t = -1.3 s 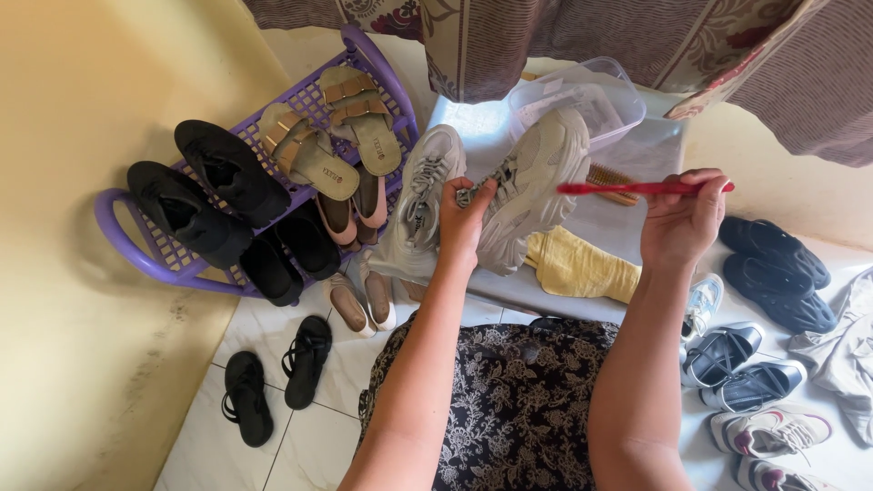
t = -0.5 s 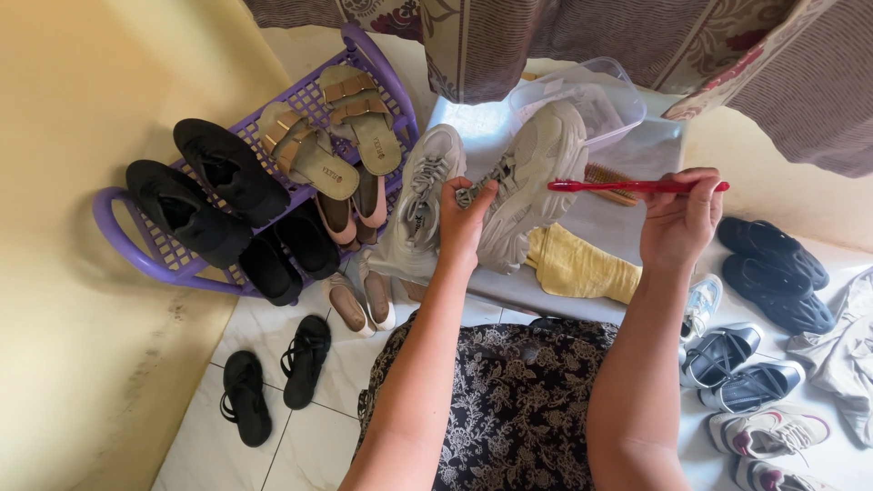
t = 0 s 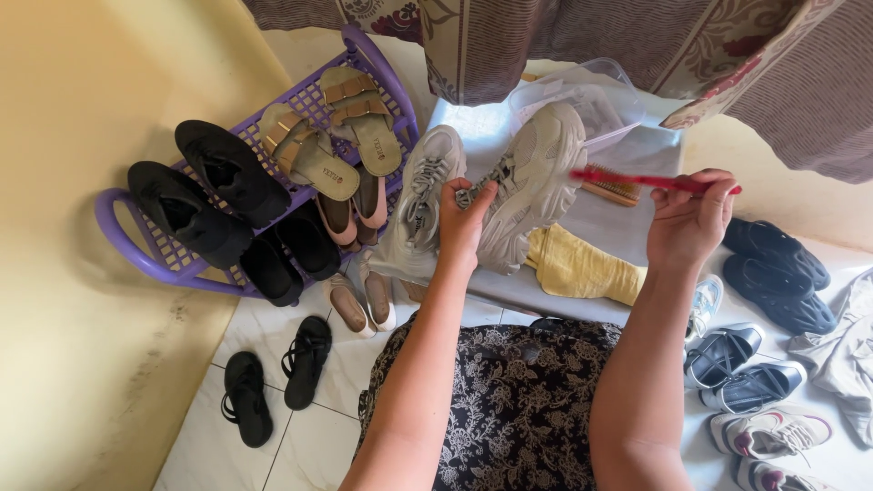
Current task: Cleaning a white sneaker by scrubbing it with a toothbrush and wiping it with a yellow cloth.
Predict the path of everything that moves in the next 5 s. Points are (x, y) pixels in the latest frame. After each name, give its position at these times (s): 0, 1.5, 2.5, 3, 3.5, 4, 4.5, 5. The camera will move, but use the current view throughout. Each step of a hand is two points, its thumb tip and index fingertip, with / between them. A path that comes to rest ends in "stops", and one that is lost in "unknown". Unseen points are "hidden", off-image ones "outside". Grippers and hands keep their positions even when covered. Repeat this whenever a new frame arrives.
red toothbrush: (655, 181) (643, 176) (643, 175) (636, 181) (649, 165) (643, 175) (646, 171) (649, 166)
right hand: (729, 179)/(704, 177) (713, 183)/(692, 179) (717, 182)/(694, 178) (711, 182)/(686, 181) (716, 179)/(696, 174) (716, 181)/(692, 177) (714, 181)/(693, 175) (718, 181)/(699, 173)

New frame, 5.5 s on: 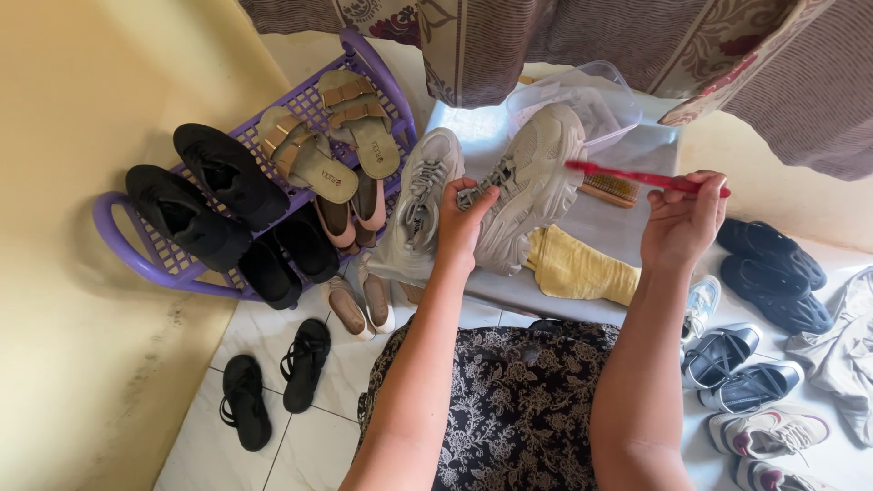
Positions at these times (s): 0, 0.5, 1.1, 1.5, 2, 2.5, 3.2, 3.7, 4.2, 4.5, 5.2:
red toothbrush: (648, 179) (648, 175) (648, 181) (637, 177) (637, 183) (632, 189) (630, 203) (631, 181) (634, 190) (632, 197) (642, 189)
left hand: (492, 195)/(476, 187) (491, 194)/(476, 187) (491, 194)/(476, 187) (486, 194)/(470, 184) (495, 183)/(472, 182) (486, 179)/(469, 180) (486, 176)/(468, 178) (490, 178)/(472, 179) (487, 178)/(471, 180) stops
right hand: (722, 181)/(698, 180) (721, 181)/(698, 179) (723, 183)/(699, 187) (710, 183)/(688, 181) (716, 183)/(682, 183) (713, 183)/(679, 187) (715, 184)/(681, 193) (708, 183)/(676, 184) (714, 184)/(681, 185) (714, 184)/(681, 186) (723, 186)/(690, 184)

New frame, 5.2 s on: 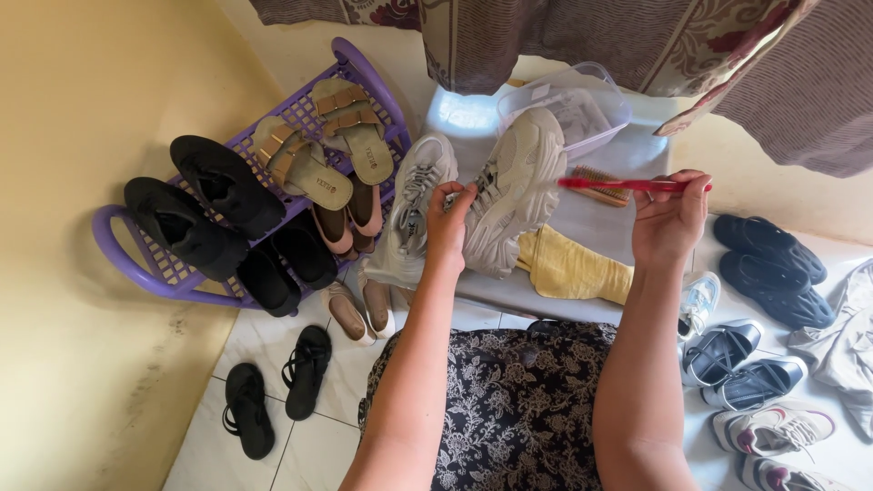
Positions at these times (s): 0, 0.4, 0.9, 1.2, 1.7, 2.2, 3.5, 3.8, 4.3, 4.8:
white chunky sneaker: (514, 190) (517, 193) (519, 194) (519, 194) (518, 193) (515, 192) (470, 182) (469, 182) (473, 180) (491, 182)
red toothbrush: (634, 185) (629, 188) (629, 187) (628, 169) (630, 171) (624, 182) (541, 140) stops
yellow cloth: (574, 267) (574, 267) (574, 267) (574, 267) (574, 267) (574, 267) (574, 267) (574, 267) (574, 267) (602, 230)
left hand: (475, 181)/(466, 186) (477, 184)/(470, 187) (478, 184)/(471, 187) (480, 183)/(472, 187) (477, 182)/(470, 186) (475, 182)/(468, 185) (421, 189)/(424, 185) (421, 187)/(426, 184) (433, 190)/(432, 181) (438, 198)/(444, 190)
right hand: (715, 180)/(682, 179) (707, 179)/(676, 179) (707, 181)/(679, 179) (703, 180)/(676, 176) (709, 179)/(679, 174) (705, 179)/(676, 178) (576, 154)/(561, 144) (587, 153)/(574, 142) (610, 269)/(631, 247) (658, 229)/(663, 216)

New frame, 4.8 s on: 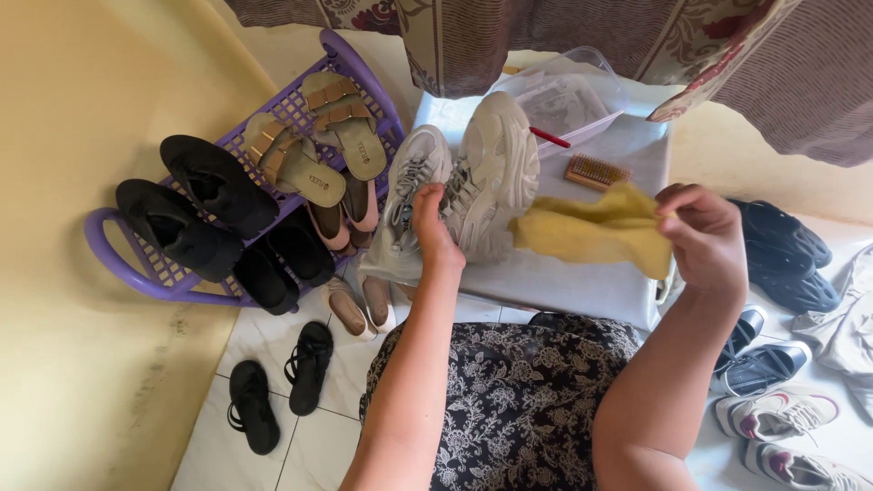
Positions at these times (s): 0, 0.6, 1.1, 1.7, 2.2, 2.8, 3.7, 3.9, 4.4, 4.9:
white chunky sneaker: (490, 177) (513, 191) (512, 191) (498, 166) (462, 168) (514, 178) (525, 179) (520, 179) (531, 185) (510, 176)
yellow cloth: (600, 229) (527, 224) (521, 228) (536, 221) (531, 233) (548, 226) (564, 233) (574, 231) stops
left hand: (436, 195)/(442, 187) (483, 188)/(475, 191) (472, 185)/(467, 189) (452, 184)/(450, 191) (425, 183)/(428, 189) (458, 186)/(456, 194) (478, 180)/(474, 191) (470, 179)/(464, 189) (485, 184)/(478, 195) (457, 181)/(454, 191)
right hand: (661, 223)/(666, 210) (532, 192)/(569, 145) (551, 192)/(552, 155) (534, 195)/(521, 174) (516, 206)/(498, 196) (559, 185)/(567, 181) (583, 187)/(591, 182) (596, 185)/(603, 180) (594, 190)/(611, 177) (604, 184)/(618, 179)

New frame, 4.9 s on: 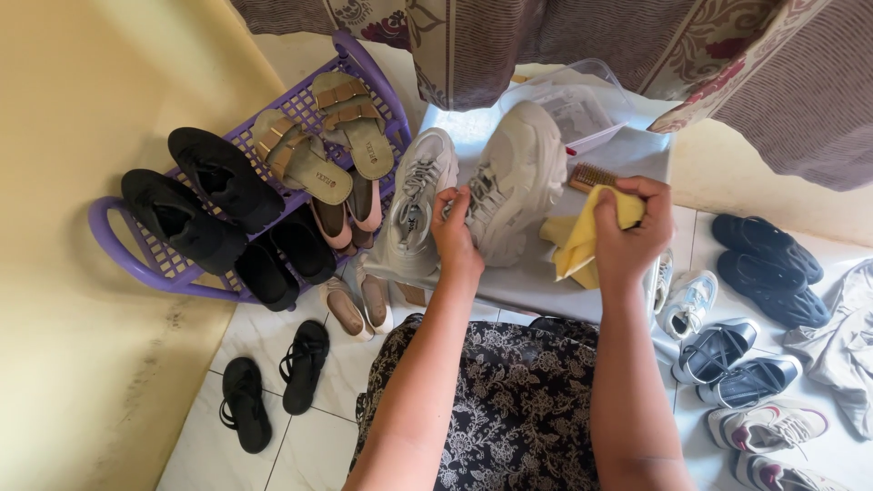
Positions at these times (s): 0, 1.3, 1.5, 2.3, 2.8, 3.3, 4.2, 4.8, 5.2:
white chunky sneaker: (514, 181) (502, 178) (505, 180) (495, 177) (519, 176) (514, 177) (518, 176) (531, 179) (523, 176)
yellow cloth: (584, 235) (550, 243) (550, 240) (547, 248) (535, 236) (549, 233) (550, 250) (556, 238) (551, 245)
left hand: (462, 184)/(459, 194) (452, 190)/(453, 201) (455, 190)/(456, 200) (449, 190)/(448, 203) (470, 193)/(466, 205) (463, 192)/(462, 201) (469, 188)/(466, 199) stops
right hand: (607, 192)/(621, 187) (548, 206)/(566, 191) (559, 203)/(576, 195) (537, 212)/(559, 194) (544, 201)/(565, 200) (566, 195)/(589, 192) (546, 213)/(569, 199) (566, 197)/(590, 193) (553, 204)/(572, 196)

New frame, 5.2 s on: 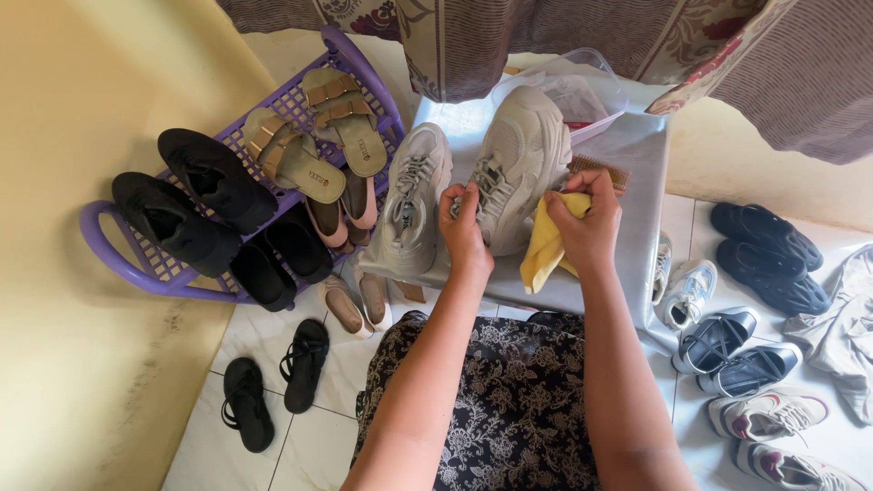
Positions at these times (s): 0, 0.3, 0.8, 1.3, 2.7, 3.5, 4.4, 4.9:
white chunky sneaker: (520, 169) (511, 168) (501, 167) (499, 166) (491, 165) (468, 152) (489, 202) (482, 200)
yellow cloth: (548, 239) (544, 238) (537, 245) (550, 236) (577, 230) (608, 217) (560, 253) (560, 253)
left hand: (470, 178)/(465, 189) (464, 181)/(461, 191) (456, 183)/(455, 194) (454, 180)/(453, 191) (443, 183)/(444, 192) (434, 188)/(426, 190) (477, 186)/(479, 171) (491, 194)/(484, 178)
right hand: (551, 197)/(570, 189) (545, 199)/(564, 191) (523, 210)/(545, 196) (555, 201)/(584, 184) (587, 183)/(611, 173) (711, 202)/(722, 186) (568, 227)/(569, 200) (575, 210)/(580, 199)

